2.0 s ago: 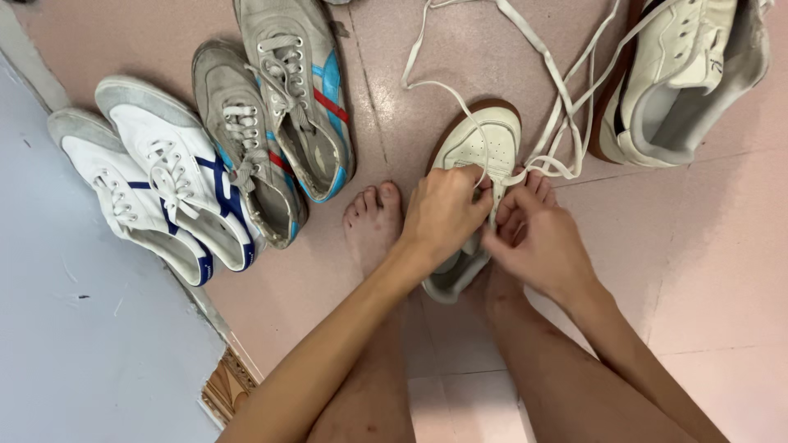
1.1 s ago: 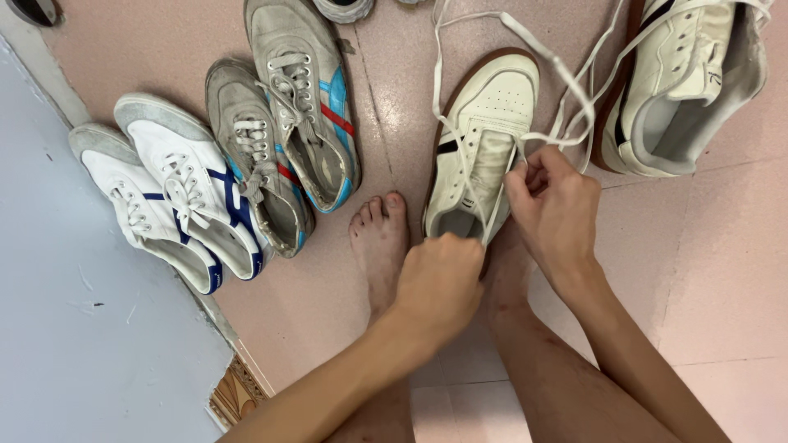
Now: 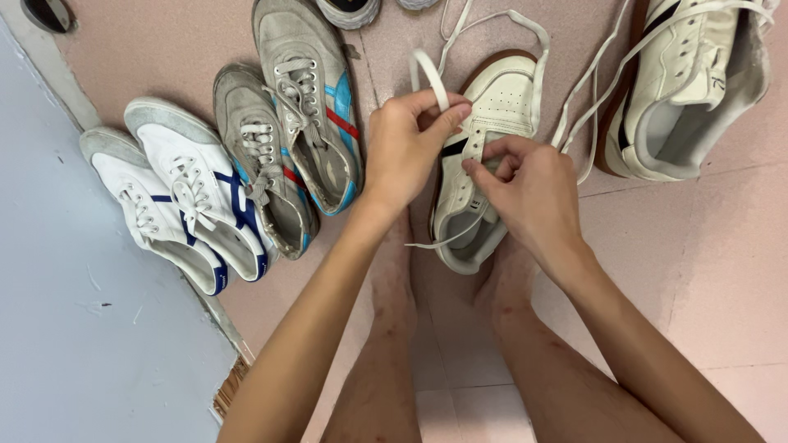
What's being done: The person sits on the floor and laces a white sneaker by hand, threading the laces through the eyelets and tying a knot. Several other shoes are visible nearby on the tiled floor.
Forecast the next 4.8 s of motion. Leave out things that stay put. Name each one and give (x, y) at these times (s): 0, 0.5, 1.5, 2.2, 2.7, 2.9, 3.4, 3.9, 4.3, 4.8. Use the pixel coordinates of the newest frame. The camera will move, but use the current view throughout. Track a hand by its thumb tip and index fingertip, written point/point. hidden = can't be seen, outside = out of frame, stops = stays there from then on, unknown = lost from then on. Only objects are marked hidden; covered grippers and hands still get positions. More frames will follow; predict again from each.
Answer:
white shoelace: (443, 59) (450, 63) (448, 66) (459, 65) (460, 64) (452, 75) (450, 76) (462, 66) (469, 58) (478, 52)
left hand: (466, 107)/(467, 99) (475, 111)/(464, 109) (484, 122)/(469, 114) (467, 207)/(475, 98) (458, 206)/(469, 110) (461, 207)/(463, 107) (463, 200)/(466, 98) (465, 204)/(466, 99) (473, 197)/(477, 125) (467, 201)/(477, 126)
right hand: (471, 169)/(485, 161) (474, 167)/(482, 150) (491, 158)/(486, 135) (487, 143)/(489, 133) (486, 149)/(486, 138) (480, 156)/(489, 135) (482, 156)/(492, 134) (485, 149)/(485, 136) (480, 156)/(489, 133) (482, 147)/(487, 137)

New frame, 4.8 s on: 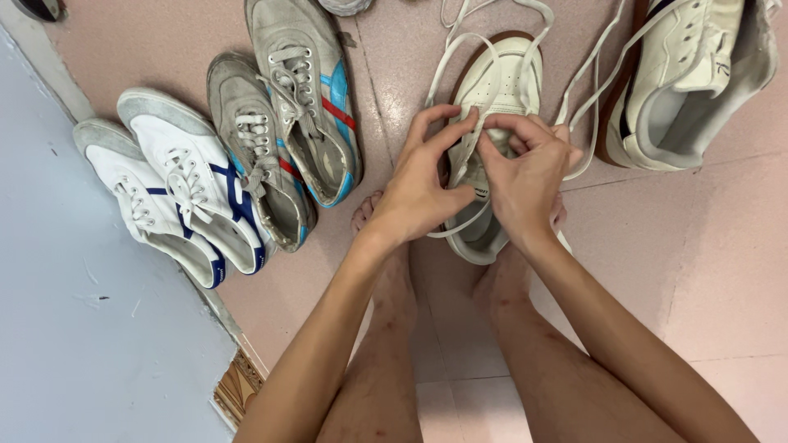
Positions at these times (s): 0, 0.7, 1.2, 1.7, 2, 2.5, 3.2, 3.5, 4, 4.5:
white shoelace: (474, 39) (472, 104) (474, 171) (468, 182) (479, 205) (484, 200) (486, 202) (483, 203) (486, 205) (491, 207)
left hand: (464, 191)/(474, 114) (469, 158)/(457, 110) (473, 50)/(421, 20) (462, 216)/(445, 202) (442, 241)/(436, 224) (488, 276)/(492, 274) (482, 273)/(486, 278) (489, 285)/(498, 294) (471, 276)/(476, 294) (492, 290)/(485, 322)
right hand: (478, 136)/(484, 126) (518, 237)/(523, 225) (509, 346)/(502, 331) (496, 310)/(487, 301) (492, 269)/(481, 269) (482, 318)/(494, 347) (509, 227)/(496, 226) (506, 223)/(498, 230) (507, 238)/(497, 252) (481, 237)/(483, 231)

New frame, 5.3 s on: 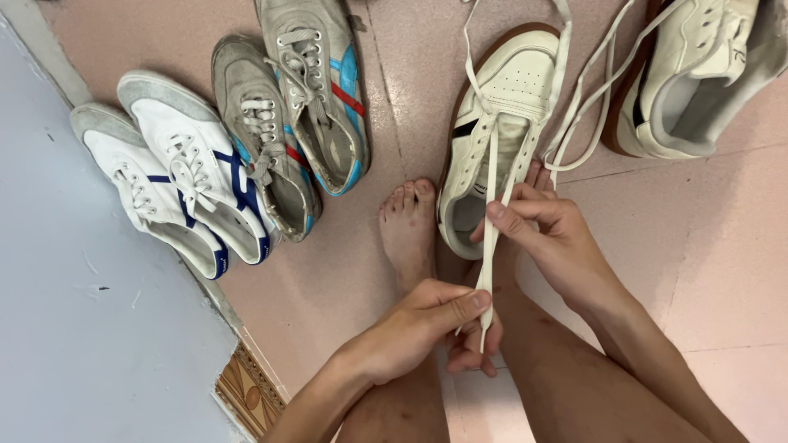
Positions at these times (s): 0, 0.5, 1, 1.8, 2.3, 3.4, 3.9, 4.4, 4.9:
cream sneaker with black stripe: (497, 140) (497, 140) (497, 140) (497, 140) (497, 140) (491, 179) (482, 154) stops
white shoelace: (491, 203) (496, 197) (492, 190) (485, 202) (495, 240) (483, 276) (547, 248) (515, 253) (512, 299)
left hand: (484, 290)/(490, 347) (474, 257)/(504, 271) (499, 219)/(516, 229) (476, 305)/(474, 352) (497, 419)/(461, 437) outside (590, 350)/(553, 397) (534, 380)/(494, 419) (509, 425)/outside
right hand: (491, 209)/(478, 237) (497, 228)/(485, 244) (482, 270)/(475, 279) (504, 106)/(578, 66) outside (622, 41)/outside outside outside outside

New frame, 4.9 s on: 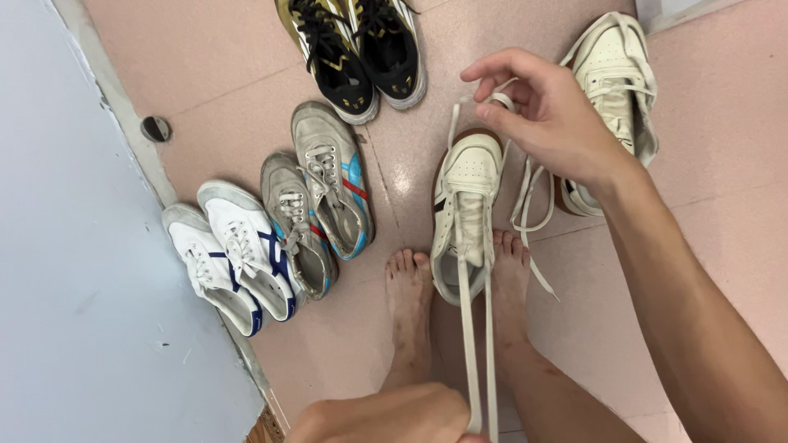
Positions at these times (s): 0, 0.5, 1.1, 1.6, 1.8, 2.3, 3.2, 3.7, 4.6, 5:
white shoelace: (467, 314) outside hidden hidden outside outside hidden hidden (560, 342) hidden
left hand: (476, 415)/(430, 439) outside unknown
right hand: (474, 114)/(463, 82) (499, 128)/(473, 90) outside unknown

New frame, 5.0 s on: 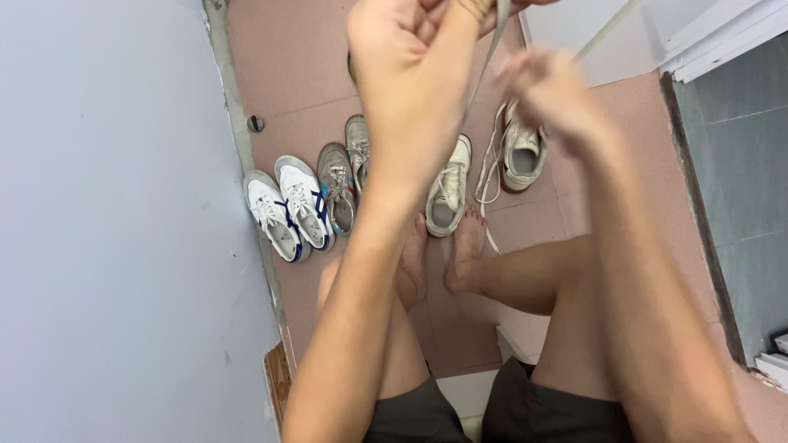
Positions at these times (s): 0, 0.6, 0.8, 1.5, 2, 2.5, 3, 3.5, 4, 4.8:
cream sneaker with black stripe: (448, 187) (448, 187) (448, 187) (445, 188) (447, 165) (450, 167) (449, 175) (451, 175) (457, 179) (447, 189)
white shoelace: (483, 68) (471, 130) (469, 140) (464, 164) (424, 129) (417, 120) (401, 54) (417, 26) (432, 34) (398, 178)
left hand: outside/(481, 29) outside outside outside outside outside outside outside outside (363, 182)/(356, 179)

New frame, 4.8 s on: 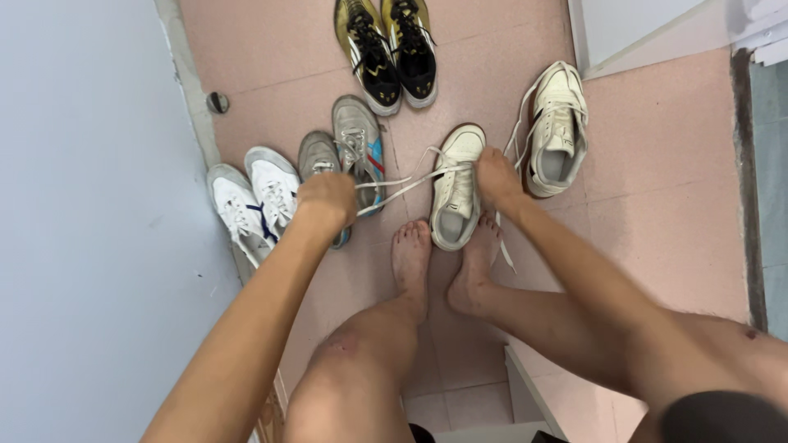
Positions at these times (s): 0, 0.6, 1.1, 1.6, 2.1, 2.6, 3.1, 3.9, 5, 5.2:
cream sneaker with black stripe: (458, 187) (454, 175) (453, 172) (452, 169) (452, 170) (454, 164) (455, 164) (444, 160) (423, 142) (423, 142)
white shoelace: (400, 188) (370, 180) (378, 179) (381, 176) (381, 176) (384, 176) (385, 176) (374, 180) (395, 113) (414, 94)
left hand: (357, 196)/(349, 188) (447, 178)/(451, 170) (452, 174)/(452, 167) (457, 174)/(454, 176) (458, 172)/(453, 175) (456, 178)/(449, 178) (458, 180)/(447, 174) (395, 187)/(395, 192) (238, 122)/(266, 117) (315, 60)/(341, 58)
right hand: (473, 164)/(483, 160) (472, 167)/(474, 160) (469, 162)/(471, 169) (468, 161)/(474, 165) (467, 162)/(477, 164) (463, 181)/(472, 159) (470, 179)/(469, 162) (447, 166)/(453, 143) (340, 224)/(339, 220) (339, 213)/(327, 208)

